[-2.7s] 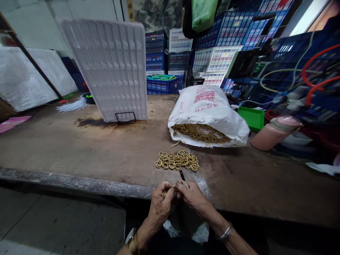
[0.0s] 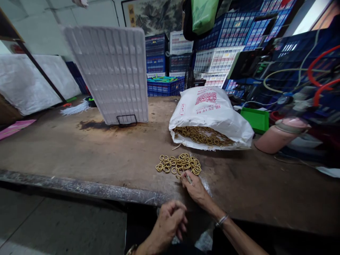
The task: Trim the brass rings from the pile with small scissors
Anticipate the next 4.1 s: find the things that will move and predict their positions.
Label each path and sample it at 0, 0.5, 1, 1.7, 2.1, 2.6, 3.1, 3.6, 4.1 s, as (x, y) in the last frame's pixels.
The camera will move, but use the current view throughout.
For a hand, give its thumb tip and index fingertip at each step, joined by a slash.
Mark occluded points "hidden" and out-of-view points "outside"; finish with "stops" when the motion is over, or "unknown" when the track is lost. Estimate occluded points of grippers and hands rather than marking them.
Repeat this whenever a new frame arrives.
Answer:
small scissors: (188, 178) (190, 183) (188, 182) (180, 193) (178, 175) (186, 180) (188, 182) (185, 182) (178, 192)
brass ring: (180, 176) (181, 192) (178, 191) (173, 191) (173, 194) (166, 198) hidden hidden hidden
brass ring: hidden (181, 172) (181, 172) (181, 172) (181, 173) (181, 174) (176, 189) (176, 191) (173, 191)
left hand: (185, 208)/(186, 210) (181, 190)/(182, 196) (179, 188)/(181, 198) (179, 192)/(177, 200) (174, 192)/(175, 197) (167, 184)/(169, 189) (176, 187)/(174, 193) (177, 188)/(178, 199) (174, 187)/(173, 193)
right hand: (181, 176)/(182, 181) (183, 184)/(184, 193) (181, 184)/(182, 194) (188, 199)/(181, 194) (182, 177)/(180, 175) (182, 179)/(183, 183) (179, 185)/(181, 193) (178, 185)/(179, 192) (184, 199)/(177, 197)

